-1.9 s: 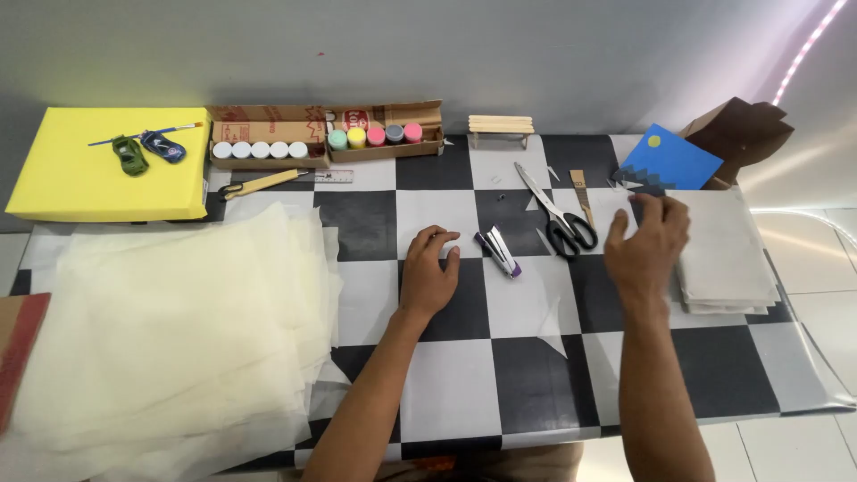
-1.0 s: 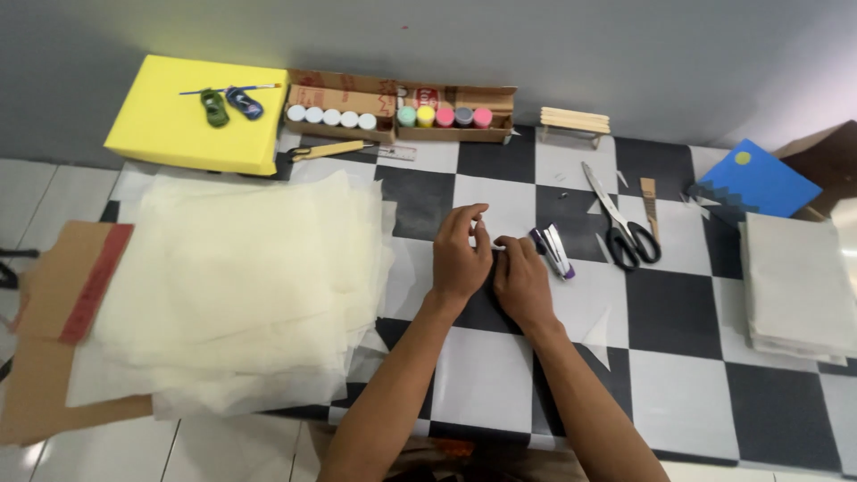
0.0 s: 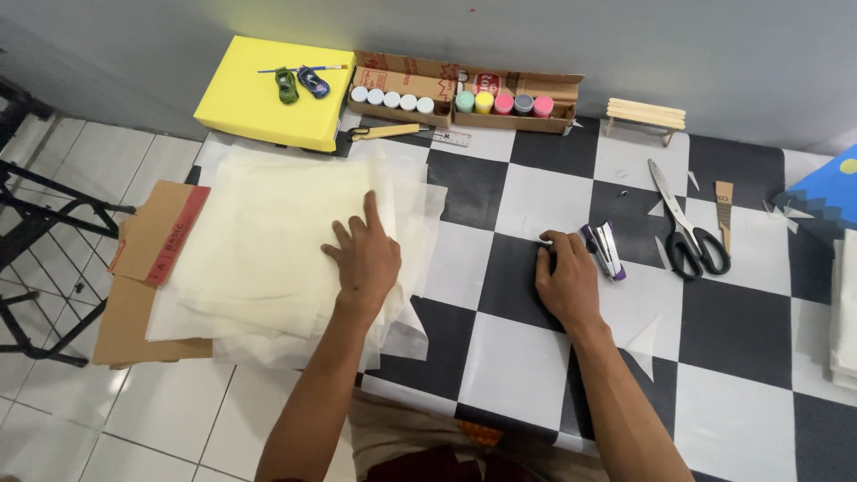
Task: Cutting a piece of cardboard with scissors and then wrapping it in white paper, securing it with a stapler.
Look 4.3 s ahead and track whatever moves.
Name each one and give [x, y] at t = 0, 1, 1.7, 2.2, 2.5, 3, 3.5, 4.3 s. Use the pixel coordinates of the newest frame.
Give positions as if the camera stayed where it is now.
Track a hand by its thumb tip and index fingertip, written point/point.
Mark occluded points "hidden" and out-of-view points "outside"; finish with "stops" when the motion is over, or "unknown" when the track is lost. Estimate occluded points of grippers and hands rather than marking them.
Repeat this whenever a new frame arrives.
stack of thin white paper sheets: [295, 248] [266, 253] [253, 249] [251, 252] [267, 255] [257, 235] [229, 237] [254, 234]
brown cardboard sheet: hidden hidden hidden hidden hidden [313, 331] [304, 303] [391, 280]
left hand: [387, 242]/[367, 199] [347, 243]/[327, 196] [328, 256]/[304, 209] [342, 254]/[329, 209] [404, 359]/[360, 251] [287, 283]/[286, 252] [256, 310]/[259, 291] [290, 280]/[285, 256]
right hand: [544, 251]/[543, 238] [540, 252]/[539, 243] [371, 262]/[378, 250] [317, 249]/[357, 227] [329, 247]/[351, 219] [365, 181]/[336, 211] [328, 273]/[332, 286] [463, 243]/[461, 249]

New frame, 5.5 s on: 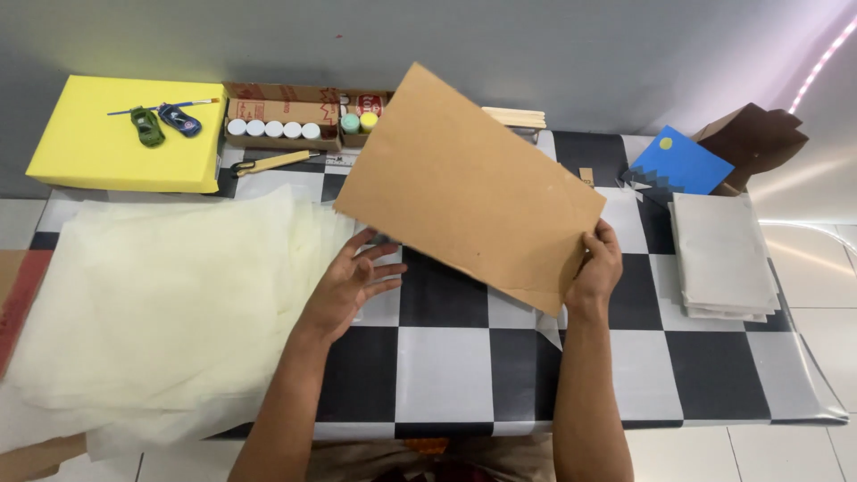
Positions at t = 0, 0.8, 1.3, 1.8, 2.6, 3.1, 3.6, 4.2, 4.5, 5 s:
brown cardboard sheet: [469, 187] [442, 181] [430, 173] [420, 167] [368, 146] [410, 151] [414, 153] stops
black-handled scissors: hidden [575, 223] [570, 216] [603, 196] [474, 262] [445, 250] stops
left hand: [368, 256]/[376, 233] [412, 235]/[417, 219] [409, 233]/[413, 207] [402, 228]/[401, 201] [372, 220]/[368, 200] [400, 231]/[394, 210] stops
right hand: [589, 239]/[589, 221] [572, 242]/[578, 232] [570, 233]/[586, 214] [587, 212]/[603, 198] [510, 293]/[458, 273] [453, 294]/[435, 270] [448, 292]/[434, 269] [446, 294]/[433, 270] stops

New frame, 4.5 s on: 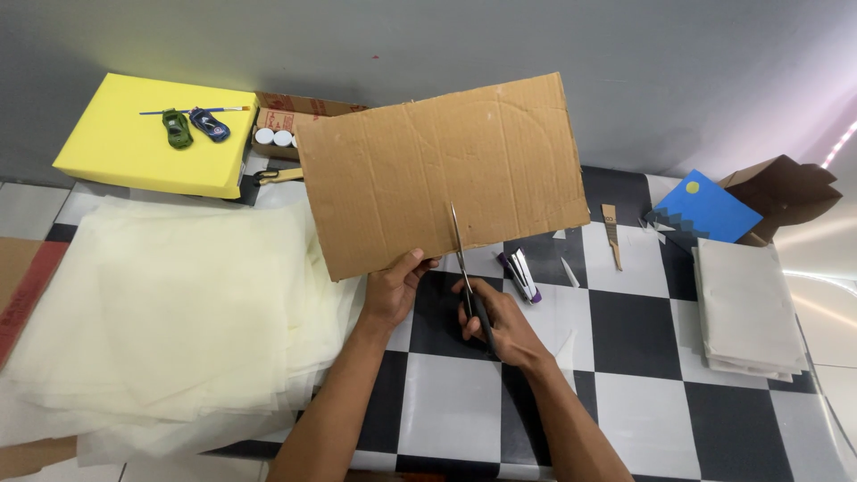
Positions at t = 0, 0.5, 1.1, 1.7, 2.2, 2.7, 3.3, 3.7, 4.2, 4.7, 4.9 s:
brown cardboard sheet: [443, 177] [443, 177] [440, 177] [446, 181] [465, 194] [462, 191] [464, 192] [478, 202] [478, 201] [485, 206] [485, 207]
black-handled scissors: [466, 277] [466, 277] [460, 275] [460, 273] [474, 270] [469, 268] [471, 267] [483, 264] [483, 264] [490, 262] [490, 263]
left hand: [422, 254]/[416, 233] [423, 254]/[418, 236] [418, 252]/[416, 239] [419, 253]/[417, 240] [440, 264]/[439, 255] [438, 261]/[436, 253] [437, 263]/[437, 254] [448, 270]/[448, 258] [449, 270]/[448, 256] [454, 272]/[457, 261] [456, 273]/[458, 262]
right hand: [463, 326]/[450, 296] [461, 323]/[450, 295] [448, 314]/[449, 293] [447, 307]/[447, 290] [459, 292]/[453, 288] [452, 293]/[452, 290] [455, 289]/[451, 282] [465, 280]/[464, 308] [460, 283]/[473, 305] [464, 277]/[473, 309] [464, 277]/[474, 308]

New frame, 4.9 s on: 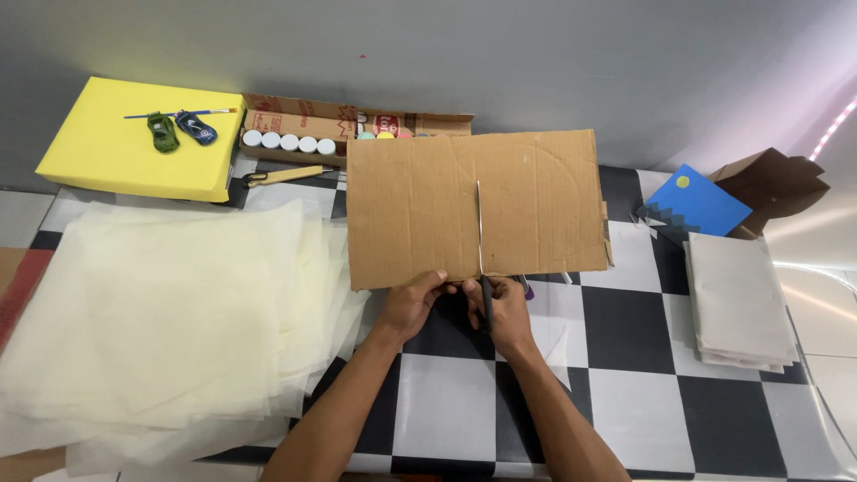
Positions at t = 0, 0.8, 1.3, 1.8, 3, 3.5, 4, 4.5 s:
brown cardboard sheet: [477, 208] [476, 209] [467, 212] [464, 212] [479, 219] [478, 221] [493, 229] [493, 232]
black-handled scissors: [482, 264] [482, 261] [480, 262] [480, 261] [493, 251] [490, 251] [510, 247] [507, 247]
left hand: [448, 275]/[450, 263] [447, 266]/[448, 263] [447, 270]/[444, 258] [449, 268]/[447, 257] [454, 279]/[463, 288] [450, 282]/[459, 285] [471, 283]/[482, 297] [482, 281]/[485, 304]
right hand: [456, 278]/[467, 309] [461, 271]/[475, 303] [463, 277]/[475, 279] [466, 279]/[472, 277] [480, 271]/[490, 274] [470, 273]/[493, 285] [494, 260]/[506, 274] [485, 263]/[506, 283]

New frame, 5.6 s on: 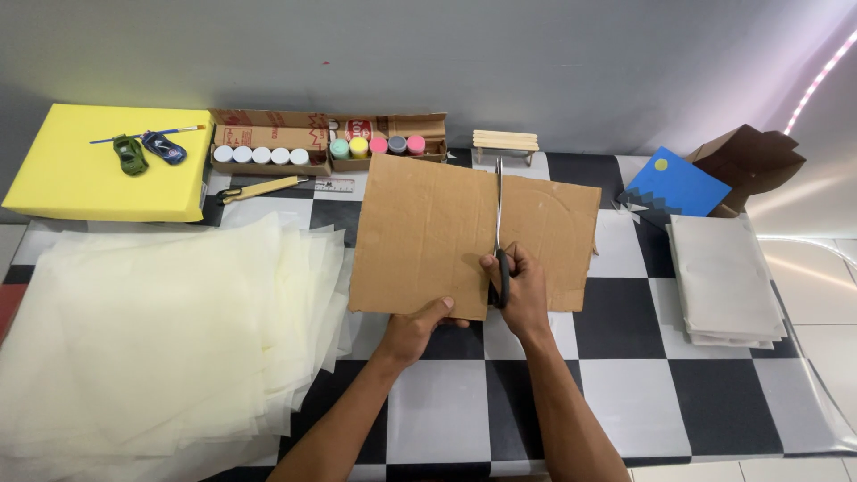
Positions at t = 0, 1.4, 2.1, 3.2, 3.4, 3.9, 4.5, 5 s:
brown cardboard sheet: [426, 238] [364, 183] [384, 194] stops
black-handled scissors: [498, 238] [494, 259] [431, 293] stops
left hand: [466, 290]/[469, 308] [355, 242]/[323, 217] [364, 247]/[331, 222] [369, 249]/[338, 221] stops
right hand: [479, 255]/[501, 277] [507, 300]/[467, 264] [421, 336]/[420, 314] [415, 339]/[415, 318] [417, 337]/[416, 317] [414, 337]/[415, 316] [414, 332]/[417, 322] [415, 330]/[419, 320]

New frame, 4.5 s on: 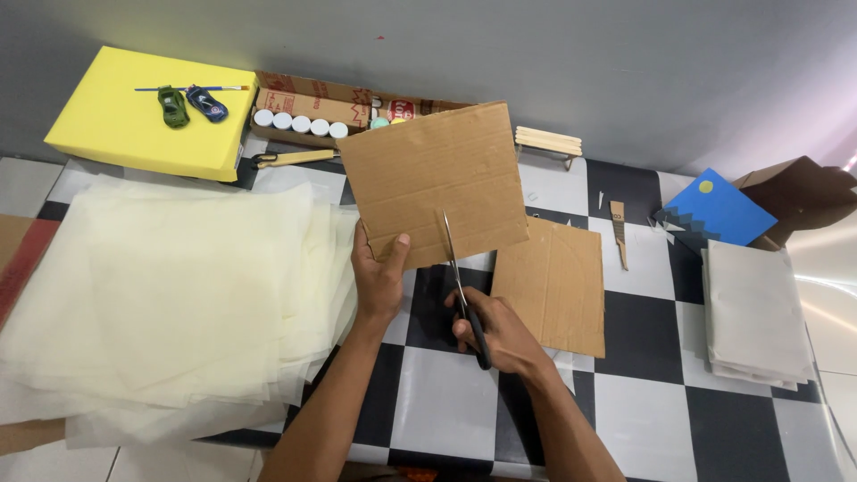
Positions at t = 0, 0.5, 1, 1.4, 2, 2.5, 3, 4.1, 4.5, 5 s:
brown cardboard sheet: [434, 185] [431, 183] [430, 180] [435, 188] [436, 189] [455, 200] [450, 200] [483, 226] [480, 226] [487, 235]
black-handled scissors: [459, 288] [457, 285] [456, 282] [457, 281] [458, 275] [469, 270] [464, 267] [488, 262] [485, 261] [496, 260]
left hand: [408, 235]/[377, 199] [404, 233]/[376, 198] [393, 219]/[394, 200] [404, 222]/[398, 204] [402, 222]/[409, 211] [420, 225]/[428, 221] [414, 226]/[422, 227] [447, 242]/[450, 245] [442, 243]/[446, 243] [457, 250]/[458, 252]
right hand: [442, 322]/[441, 312] [441, 320]/[444, 310] [439, 314]/[447, 309] [439, 312]/[445, 303] [442, 309]/[448, 305] [449, 302]/[453, 299] [448, 298]/[480, 281] [470, 284]/[485, 263] [465, 284]/[488, 276] [472, 278]/[497, 280]

